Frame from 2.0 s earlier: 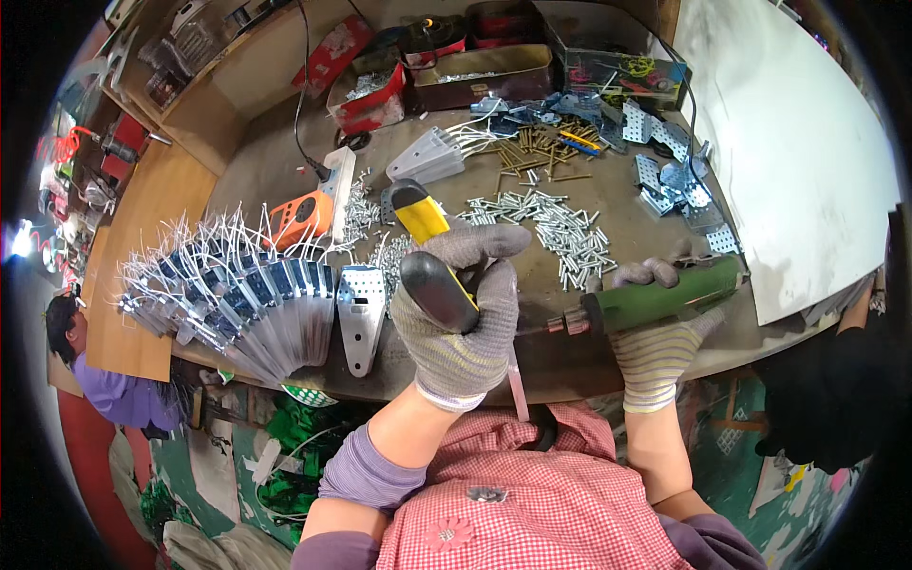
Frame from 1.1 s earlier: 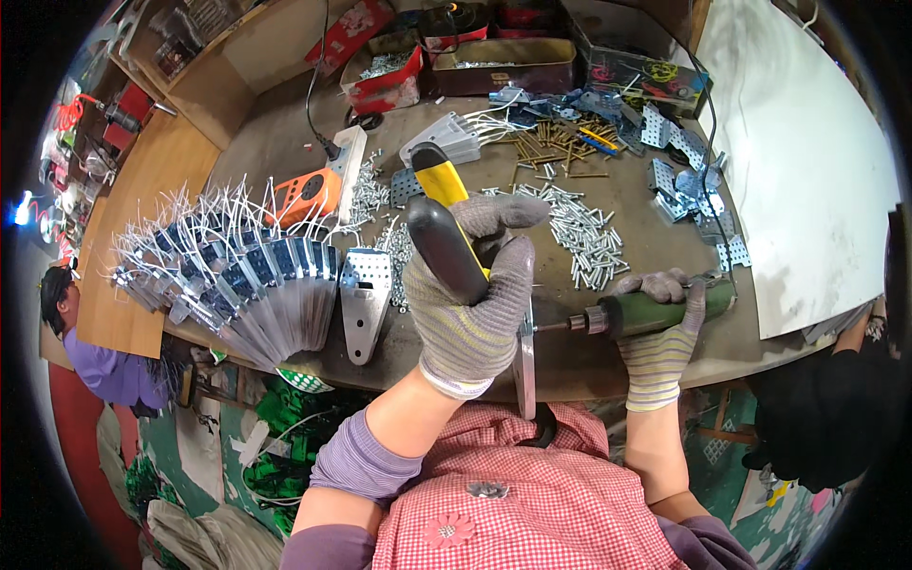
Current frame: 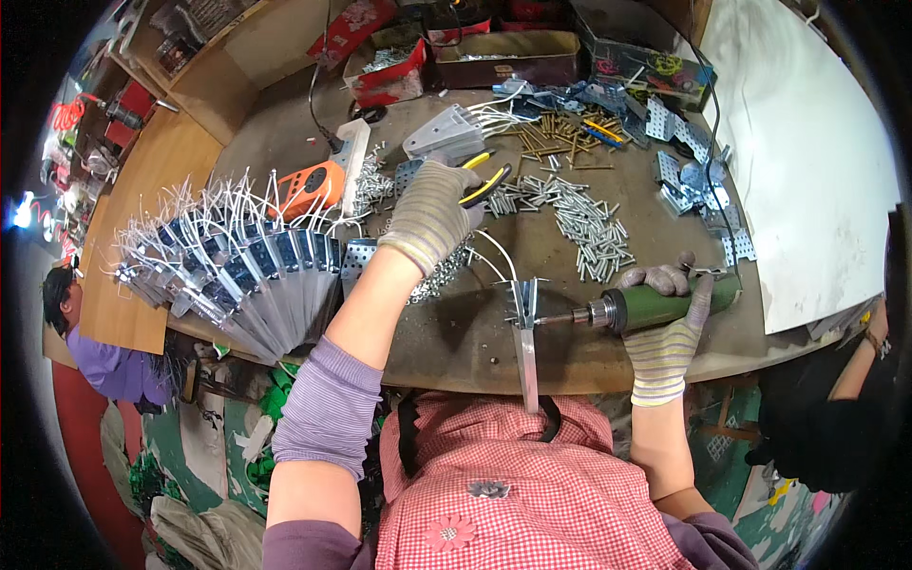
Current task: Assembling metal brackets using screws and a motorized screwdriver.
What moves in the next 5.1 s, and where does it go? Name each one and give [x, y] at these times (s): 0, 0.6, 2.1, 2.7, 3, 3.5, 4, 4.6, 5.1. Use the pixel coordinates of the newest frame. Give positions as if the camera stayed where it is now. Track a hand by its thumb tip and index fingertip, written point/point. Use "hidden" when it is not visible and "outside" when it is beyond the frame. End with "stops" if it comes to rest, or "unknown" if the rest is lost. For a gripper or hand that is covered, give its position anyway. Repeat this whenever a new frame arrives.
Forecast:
yellow-handled pliers: [470, 185] [453, 210] stops
tapered metal bracket with wires: [526, 343] [523, 346] [529, 343] [529, 342] [530, 343] [531, 344] [481, 331] [525, 327] [525, 325]
left hand: [477, 208]/[472, 181] [421, 304]/[422, 298] [511, 333]/[504, 322] [513, 323]/[510, 320] [523, 323]/[516, 318] [527, 322]/[516, 317] [492, 330]/[485, 293] [535, 389]/[526, 304] [558, 383]/[540, 301]
right hand: [714, 280]/[689, 252] [713, 278]/[686, 251] [740, 296]/[696, 257] [721, 279]/[689, 259] [713, 276]/[686, 257] [710, 279]/[686, 251] [731, 288]/[706, 258] [726, 286]/[697, 268] [721, 285]/[696, 265]

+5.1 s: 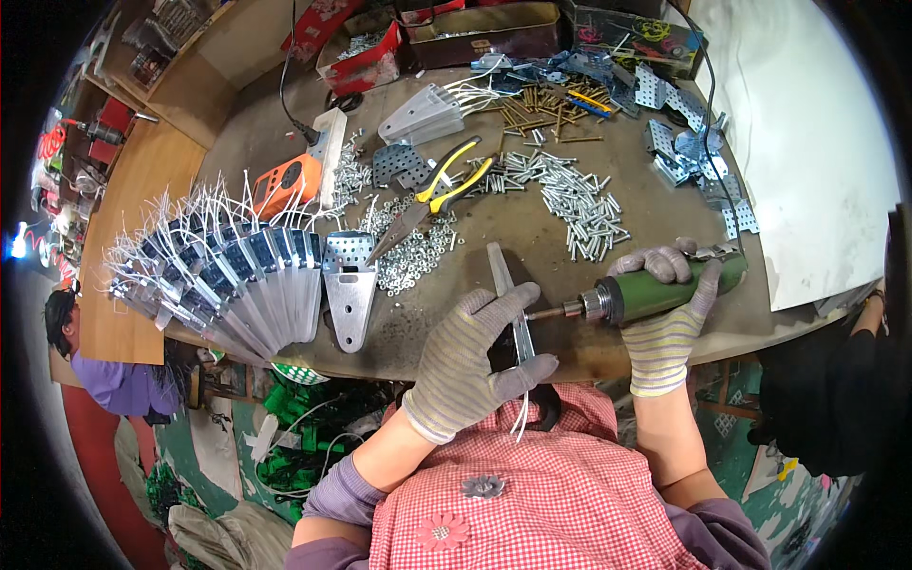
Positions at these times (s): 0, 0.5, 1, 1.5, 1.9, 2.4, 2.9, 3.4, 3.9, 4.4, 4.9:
green electric screwdriver: [653, 292] [653, 291] [652, 291] [649, 293] [647, 291] [649, 290] [648, 289] [647, 291] [651, 288] [651, 286] [747, 234]
tapered metal bracket with wires: [513, 313] [512, 309] [512, 310] [510, 308] [507, 310] [508, 311] [507, 310] [508, 312] [511, 306] [511, 309] [333, 268]
left hand: [551, 374]/[528, 287] [398, 319]/[398, 300] [437, 320]/[433, 310] [497, 330]/[486, 320] [496, 333]/[489, 320] [504, 337]/[498, 319] [504, 336]/[498, 318] [502, 331]/[497, 323] [515, 319]/[508, 317] [476, 296]/[480, 293] [352, 278]/[322, 276]
right hand: [723, 263]/[695, 243] [724, 263]/[692, 231] [723, 264]/[692, 229] [722, 263]/[693, 242] [722, 263]/[688, 231] [724, 262]/[692, 236] [724, 262]/[688, 233] [721, 261]/[687, 241] [716, 257]/[693, 245] [719, 258]/[682, 230] [746, 246]/[737, 205]

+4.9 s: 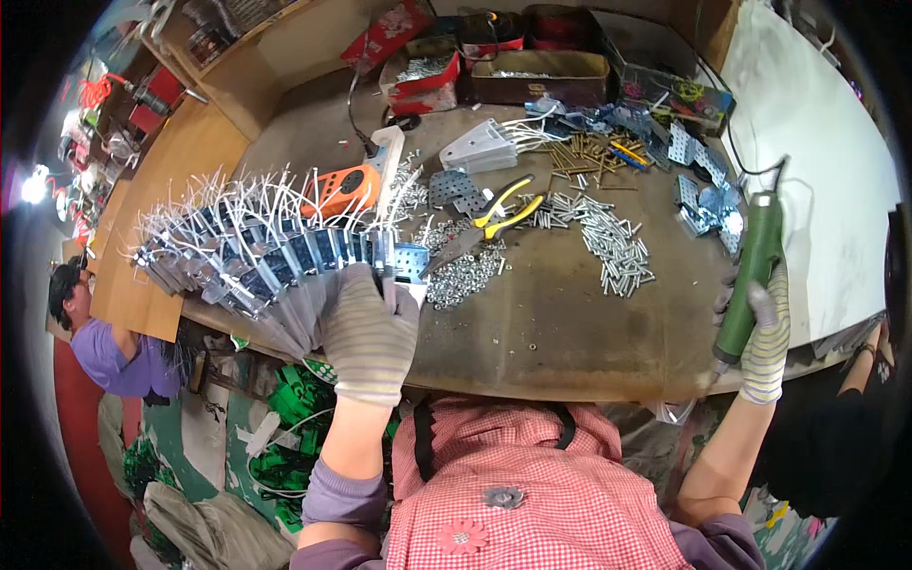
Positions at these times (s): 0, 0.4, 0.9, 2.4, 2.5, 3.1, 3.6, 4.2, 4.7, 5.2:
green electric screwdriver: [752, 278] [738, 261] [747, 280] stops
tapered metal bracket with wires: [383, 278] [395, 290] hidden [392, 297] stops
tapered metal bracket with wires: [476, 144] [476, 144] [476, 144] [545, 344] [544, 343] [543, 368] [502, 353] [509, 357] [525, 358] [552, 360]
perforated metal plate: hidden hidden hidden [663, 175] [645, 185] [551, 327] [501, 309] [508, 317] [525, 316] hidden
left hand: [400, 290]/[371, 284] [417, 309]/[369, 295] [471, 178]/[454, 151] [530, 335]/[562, 307] [531, 339]/[561, 308] [534, 343]/[561, 344] [476, 324]/[520, 320] [495, 334]/[522, 330] [512, 346]/[534, 335] [530, 356]/[547, 336]
right hand: [752, 289]/[746, 254] [742, 296]/[755, 253] [541, 354]/[544, 344] [670, 193]/[670, 184] [663, 205]/[663, 190] [588, 313]/[582, 297] [557, 214]/[551, 202] [558, 339]/[552, 324] [569, 340]/[562, 308] [538, 385]/[521, 339]

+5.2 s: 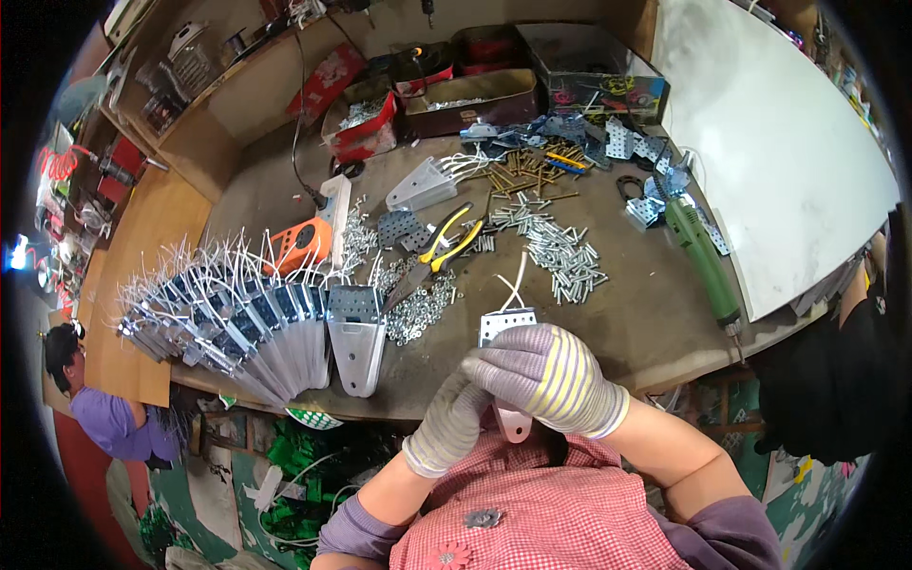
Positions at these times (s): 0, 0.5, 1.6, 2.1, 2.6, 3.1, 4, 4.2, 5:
green electric screwdriver: [704, 265] [704, 265] [704, 265] [704, 265] [704, 265] [704, 265] [643, 307] [630, 312] [625, 317]
tapered metal bracket with wires: [510, 373] [608, 289] [602, 320] [538, 354] [515, 371] [504, 365] [508, 375] stops
perforated metal plate: hidden hidden [515, 247] [516, 352] [503, 336] [488, 336] [495, 341] stops
left hand: [491, 373]/[508, 351] [499, 179]/[497, 174] [498, 236]/[533, 201] [496, 352]/[490, 332] [488, 324]/[484, 305] [511, 360]/[482, 310] [502, 364]/[484, 319] [505, 363]/[481, 320] [503, 363]/[473, 315]
right hand: [502, 399]/[475, 358] [608, 320]/[622, 259] [612, 344]/[608, 271] [555, 390]/[528, 317] [543, 408]/[507, 323] [503, 411]/[524, 324] [676, 278]/[657, 256] [662, 282]/[648, 264] [654, 288]/[644, 267]

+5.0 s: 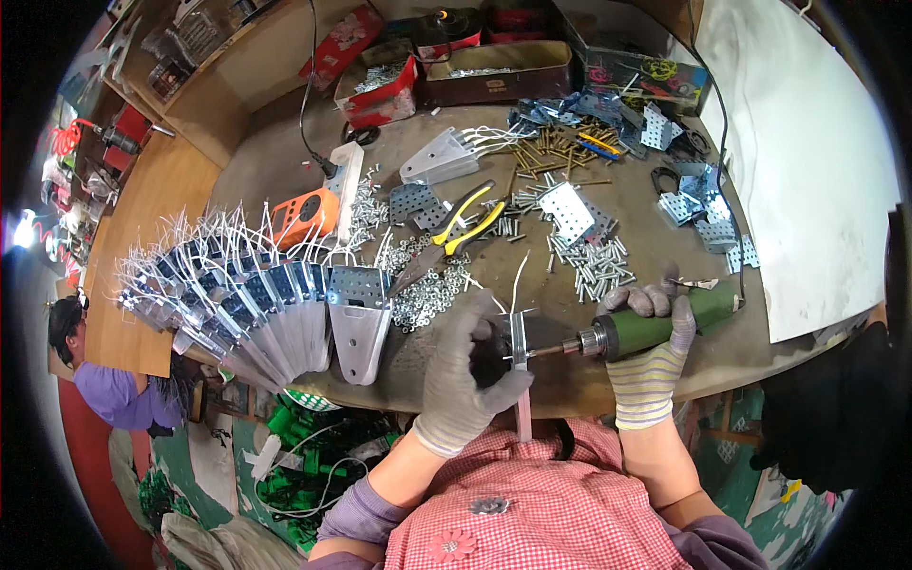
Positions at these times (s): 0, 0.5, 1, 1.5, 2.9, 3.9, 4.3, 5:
tapered metal bracket with wires: [522, 373] [517, 373] [518, 372] [518, 375] [517, 375] [472, 371] [512, 357] [517, 352]
perforated metal plate: [512, 338] [508, 338] [510, 337] [509, 339] [508, 335] [493, 394] [515, 390] [521, 386]
left hand: [515, 365]/[486, 309] [471, 393]/[462, 337] [460, 389]/[463, 342] [422, 341]/[420, 336] [510, 351]/[500, 355] [466, 368]/[466, 356] [508, 417]/[499, 358] [548, 415]/[528, 324]
right hand: [684, 299]/[675, 273] [683, 298]/[674, 272] [683, 297]/[672, 266] [684, 299]/[672, 264] [685, 296]/[672, 277] [721, 319]/[686, 270] [703, 305]/[677, 270] [699, 306]/[677, 272]

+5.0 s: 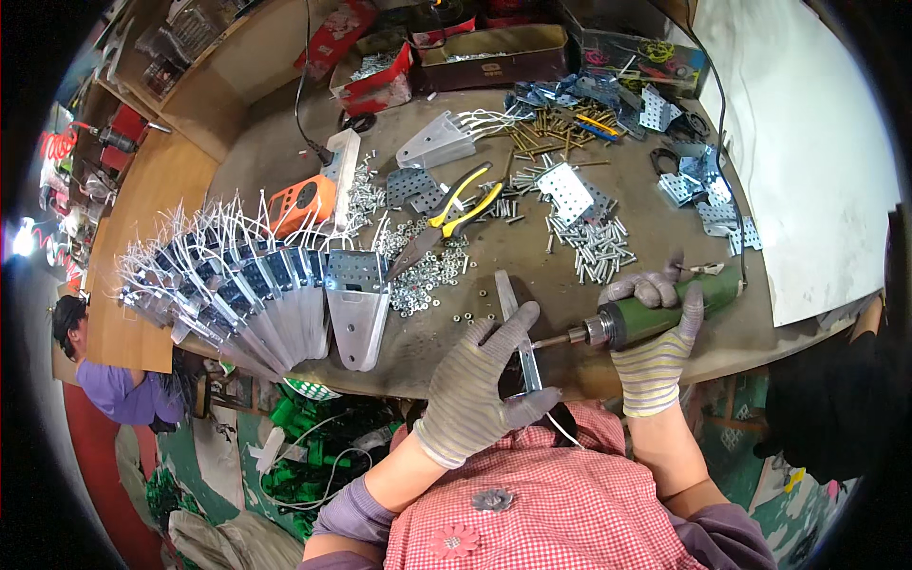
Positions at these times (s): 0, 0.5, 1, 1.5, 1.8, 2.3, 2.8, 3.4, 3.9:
left hand: [551, 400]/[530, 306] [474, 297]/[472, 289] [507, 355]/[494, 349] [508, 359]/[500, 346] [503, 362]/[494, 350] [509, 365]/[498, 347] [508, 364]/[501, 346] [516, 346]/[506, 348] [519, 351]/[513, 348]

